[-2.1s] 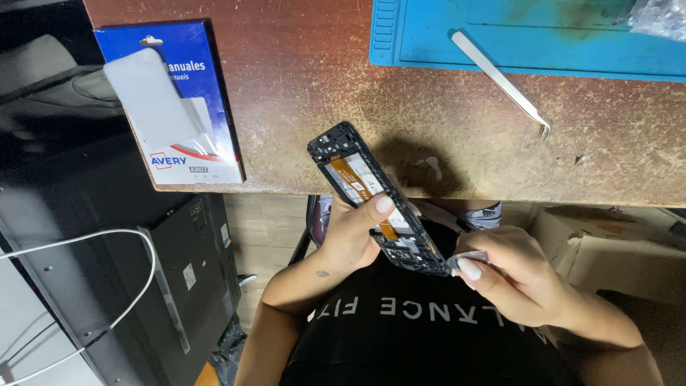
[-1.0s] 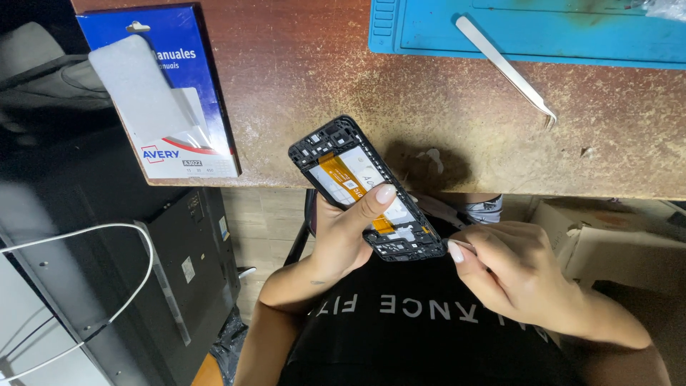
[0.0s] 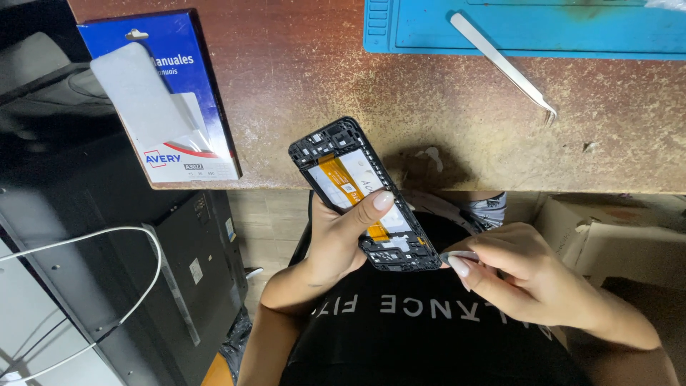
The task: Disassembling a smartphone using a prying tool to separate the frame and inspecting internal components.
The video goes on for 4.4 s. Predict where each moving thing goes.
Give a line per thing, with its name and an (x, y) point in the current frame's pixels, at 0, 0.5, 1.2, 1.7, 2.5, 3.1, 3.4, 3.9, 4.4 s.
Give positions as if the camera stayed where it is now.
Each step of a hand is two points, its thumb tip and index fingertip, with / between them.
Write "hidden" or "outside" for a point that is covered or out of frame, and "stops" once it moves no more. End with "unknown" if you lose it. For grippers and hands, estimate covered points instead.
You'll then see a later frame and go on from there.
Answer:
black smartphone with exposed internals: (364, 194) (364, 194) (361, 192) (359, 193) (367, 196) (373, 198) (377, 199) (394, 222) (387, 215)
small thin prying pick: (458, 255) (459, 254) (462, 242) (457, 253) (454, 252) (445, 234) (442, 225) (467, 180) (456, 245)
left hand: (386, 197)/(376, 184) (389, 197)/(376, 181) (387, 197)/(375, 181) (385, 197)/(370, 180) (394, 200)/(379, 183) (401, 201)/(390, 190) (408, 203)/(397, 193) (426, 235)/(427, 205) (413, 217)/(409, 200)
right hand: (458, 271)/(453, 265) (455, 266)/(442, 253) (465, 258)/(436, 239) (462, 269)/(428, 256) (454, 264)/(435, 242) (446, 241)/(432, 225) (445, 236)/(434, 214) (471, 192)/(460, 189) (461, 255)/(456, 271)

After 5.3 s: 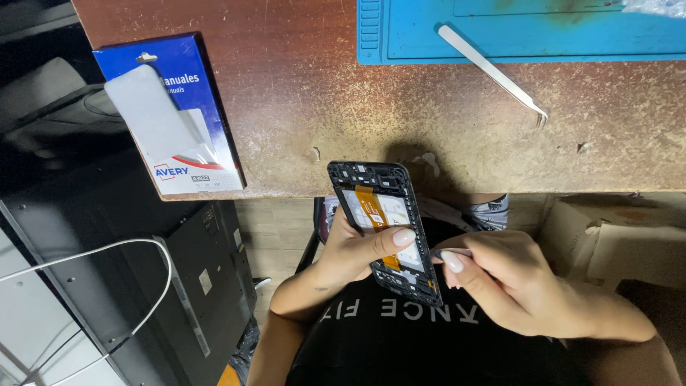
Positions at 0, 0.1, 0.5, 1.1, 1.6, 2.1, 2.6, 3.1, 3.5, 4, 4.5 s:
black smartphone with exposed internals: (387, 231) (387, 231) (392, 236) (393, 239) (394, 240) (394, 243) (395, 243) (393, 250) (394, 248) (393, 247) (393, 242)
small thin prying pick: (451, 252) (460, 256) (454, 255) (459, 259) (461, 247) (460, 254) (462, 259) (476, 216) (463, 260) (462, 262) (451, 252)
left hand: (411, 234)/(405, 223) (410, 234)/(406, 220) (412, 238)/(415, 226) (414, 239)/(418, 225) (418, 241)/(423, 227) (419, 248)/(424, 232) (421, 246)/(424, 234) (417, 253)/(422, 239) (420, 253)/(425, 243) (420, 251)/(419, 244) (421, 243)/(423, 237)
right hand: (455, 264)/(455, 279) (462, 267)/(447, 264) (451, 264)/(446, 265) (459, 268)/(450, 266) (459, 255)/(451, 251) (460, 264)/(449, 260) (455, 263)/(449, 253) (474, 222)/(467, 234) (462, 270)/(457, 274) (461, 267)/(448, 256) (457, 263)/(444, 239)

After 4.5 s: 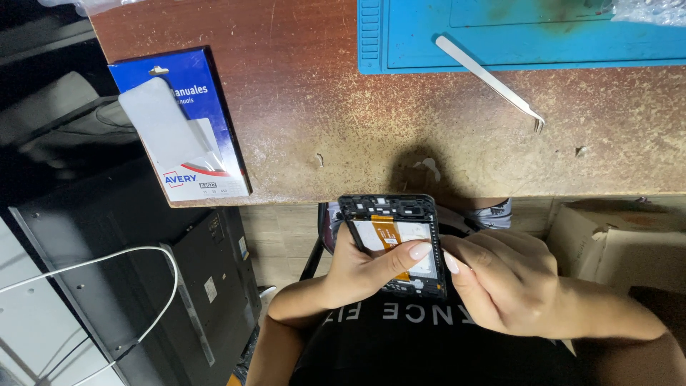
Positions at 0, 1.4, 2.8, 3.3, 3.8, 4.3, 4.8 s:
black smartphone with exposed internals: (396, 246) (396, 250) (404, 247) (353, 207) (364, 205) (381, 205) (404, 213)
small thin prying pick: (452, 254) (462, 262) (471, 217) (435, 254) (451, 276) (462, 236) (517, 237)
left hand: (423, 246)/(425, 240) (422, 250)/(422, 241) (431, 247)/(437, 232) (372, 199)/(365, 192) (373, 192)/(368, 176) (410, 200)/(390, 208) (402, 205)/(403, 195)
right hand: (458, 265)/(445, 242) (459, 270)/(448, 259) (452, 212)/(451, 221) (435, 261)/(449, 268) (451, 271)/(418, 256) (464, 245)/(433, 228) (517, 247)/(477, 224)

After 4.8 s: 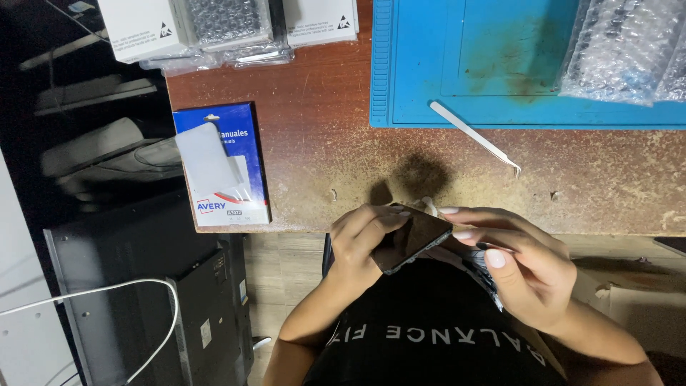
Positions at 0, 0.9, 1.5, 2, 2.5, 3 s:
black smartphone with exposed internals: (405, 235) (391, 246) (393, 248) (393, 243) (392, 246) (386, 245)
small thin prying pick: (493, 248) (449, 256) (456, 257) (440, 261) hidden hidden
left hand: (404, 227)/(404, 220) (421, 253)/(415, 231) (436, 266)/(418, 239) (434, 265)/(426, 241) (430, 254)/(420, 234) (421, 251)/(408, 231)
right hand: (493, 253)/(463, 240) (447, 259)/(437, 245) (468, 266)/(456, 235) (466, 265)/(447, 248) (448, 244)/(426, 234) (435, 245)/(406, 235)

